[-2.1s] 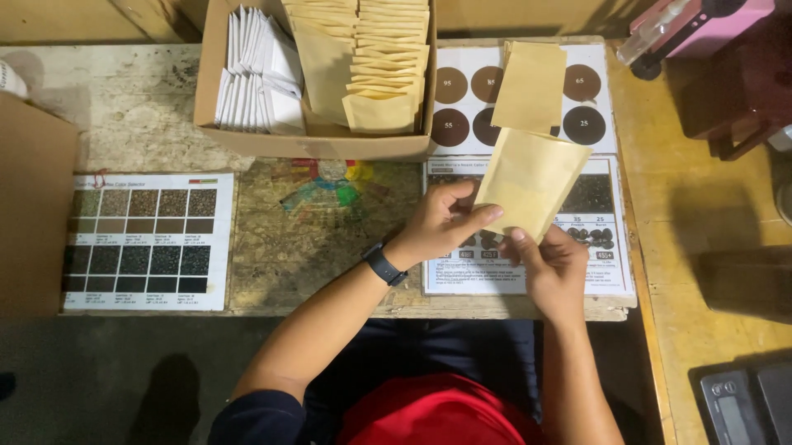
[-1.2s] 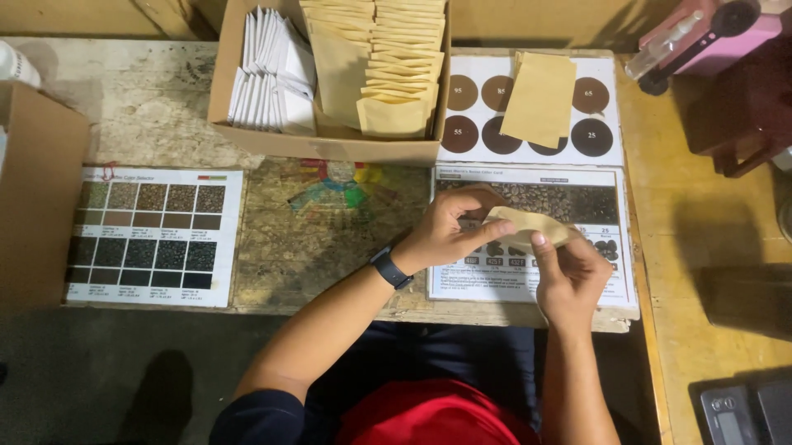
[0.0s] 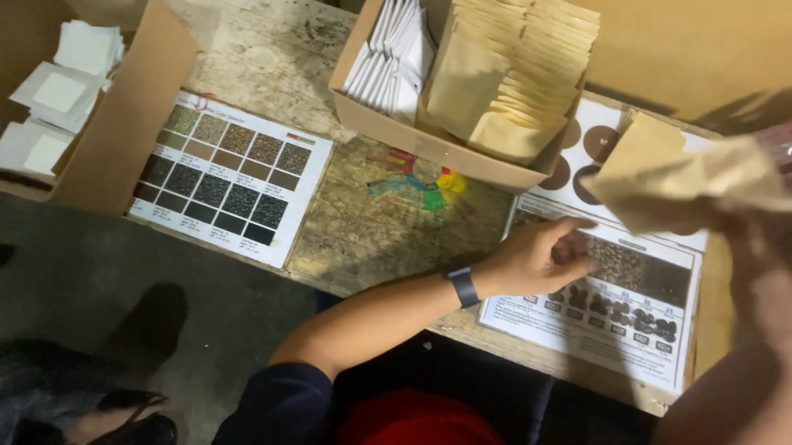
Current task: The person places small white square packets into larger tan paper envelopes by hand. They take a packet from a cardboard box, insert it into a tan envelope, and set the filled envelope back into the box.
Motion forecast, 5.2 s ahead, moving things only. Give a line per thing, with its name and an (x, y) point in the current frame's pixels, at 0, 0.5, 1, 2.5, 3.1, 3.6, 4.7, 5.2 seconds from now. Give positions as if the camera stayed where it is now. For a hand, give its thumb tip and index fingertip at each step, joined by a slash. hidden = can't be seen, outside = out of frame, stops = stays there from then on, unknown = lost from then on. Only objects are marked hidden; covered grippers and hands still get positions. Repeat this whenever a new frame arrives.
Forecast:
tan paper envelope: (687, 185) (457, 66) (451, 75) (477, 93) stops
small white square packet: hidden hidden hidden hidden hidden (598, 177) (609, 272) (604, 263)
left hand: (591, 270)/(599, 228) (587, 263)/(589, 232) (574, 273)/(583, 263) (555, 272)/(551, 268) (554, 273)/(553, 266) (567, 215)/(593, 245) (611, 289)/(606, 279) (619, 267)/(600, 266)
right hand: (729, 198)/(713, 209) (487, 64)/(489, 56) (491, 81)/(503, 70) (426, 56)/(417, 61) (435, 35)/(420, 39) (652, 180)/(653, 196) (628, 277)/(619, 275) (599, 277)/(603, 274)

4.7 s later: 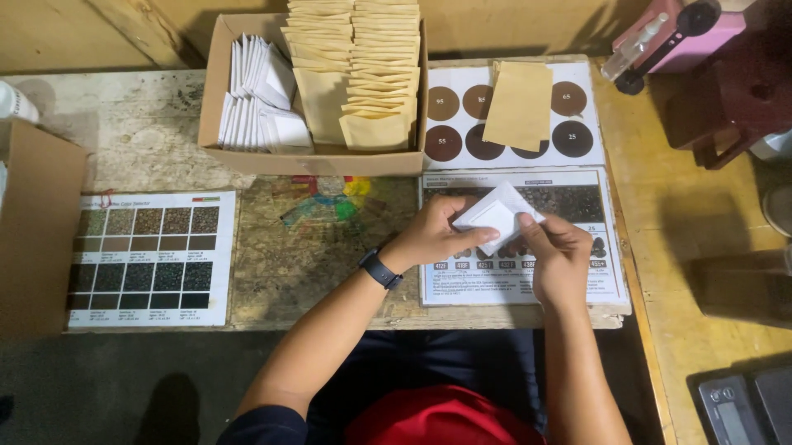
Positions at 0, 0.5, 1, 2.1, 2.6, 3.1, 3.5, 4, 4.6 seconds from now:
small white square packet: (497, 218) (483, 212) (503, 214) (512, 208) (503, 208) (510, 239) (507, 247) (508, 246) (525, 223)
left hand: (496, 233)/(493, 225) (492, 211)/(479, 216) (483, 216)/(483, 214) (488, 216)/(487, 207) (492, 227)/(480, 235) (498, 235)/(458, 255) (499, 233)/(456, 256) (495, 219)/(474, 251) (503, 237)/(470, 251)
right hand: (521, 215)/(513, 216) (486, 226)/(491, 221) (512, 220)/(513, 213) (511, 219)/(515, 212) (520, 222)/(505, 243) (518, 235)/(510, 265) (525, 237)/(512, 250) (527, 236)/(506, 248) (522, 242)/(514, 250)

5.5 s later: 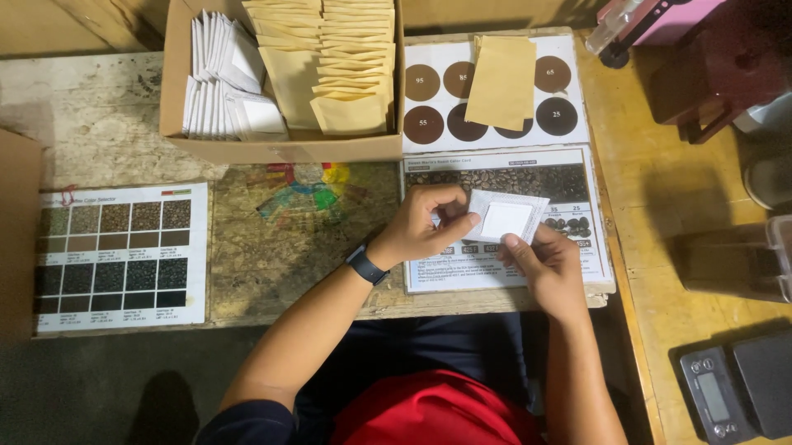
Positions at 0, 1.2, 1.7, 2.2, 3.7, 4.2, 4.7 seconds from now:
small white square packet: (507, 218) (528, 206) stops
tan paper envelope: (501, 83) (500, 83) (502, 92) (456, 248) (483, 252) (490, 253) (492, 249)
left hand: (478, 216)/(465, 227) (469, 199)/(471, 194) (464, 195)/(467, 185) (483, 263)/(479, 201) (465, 267)/(506, 204) (467, 268)/(508, 214) (458, 253)/(503, 209)
right hand: (507, 235)/(502, 243) (501, 135)/(509, 117) (522, 125)/(520, 129) (464, 261)/(465, 257) (493, 259)/(478, 255) (496, 256)/(488, 264) (511, 260)/(490, 274)

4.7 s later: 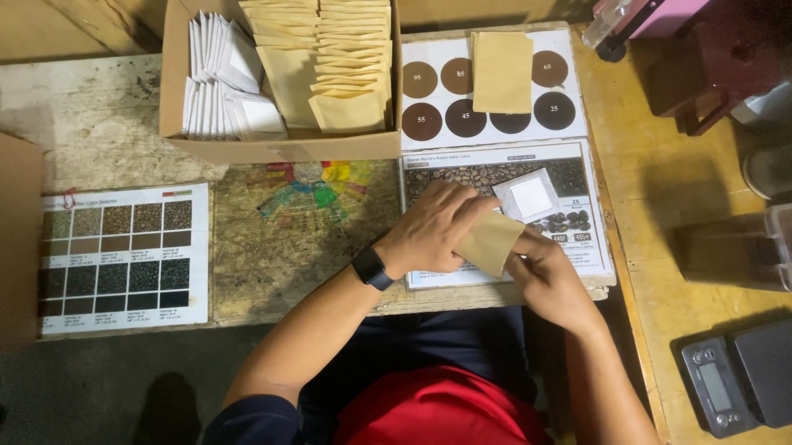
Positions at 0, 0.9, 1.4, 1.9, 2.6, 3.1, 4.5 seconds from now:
small white square packet: (528, 197) (528, 197) (530, 194) (527, 195) (542, 206) (556, 228) (552, 232)
tan paper envelope: (489, 241) (492, 242) (478, 211) (476, 212) (472, 205) (475, 213) (476, 215)
left hand: (456, 247)/(500, 202) (459, 245)/(500, 204) (459, 230)/(477, 175) (454, 234)/(475, 176) (449, 222)/(471, 168) (463, 236)/(471, 174) (462, 236)/(473, 174)
right hand: (509, 253)/(489, 267) (509, 256)/(480, 262) (517, 215)/(530, 189) (523, 216)/(536, 175) (537, 212)/(565, 179) (555, 231)/(578, 194) (550, 234)/(570, 198)

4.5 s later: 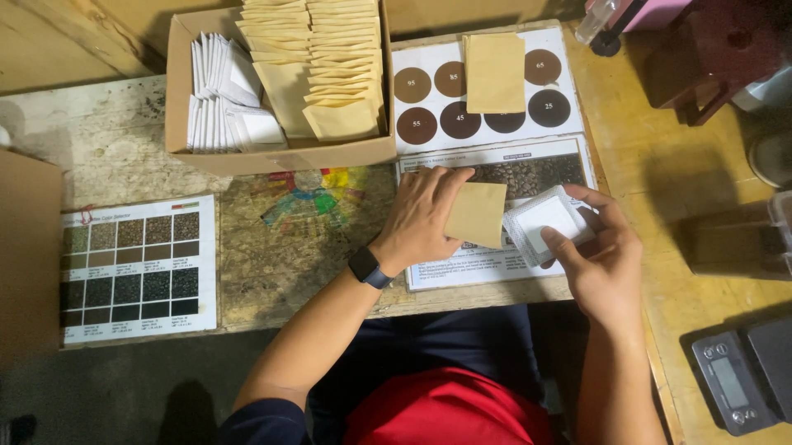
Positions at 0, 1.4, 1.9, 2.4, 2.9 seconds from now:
small white square packet: (547, 226) (538, 219) stops
tan paper envelope: (474, 214) (482, 224) (483, 221) (485, 225) (484, 228)
left hand: (462, 235)/(469, 173) (462, 254)/(483, 187) (461, 253)/(484, 186) (464, 255)/(489, 189) (465, 259)/(490, 193)
right hand: (546, 229)/(565, 192) (528, 224)/(542, 184) (517, 231)/(549, 175) (518, 234)/(561, 174) (509, 245)/(540, 183)

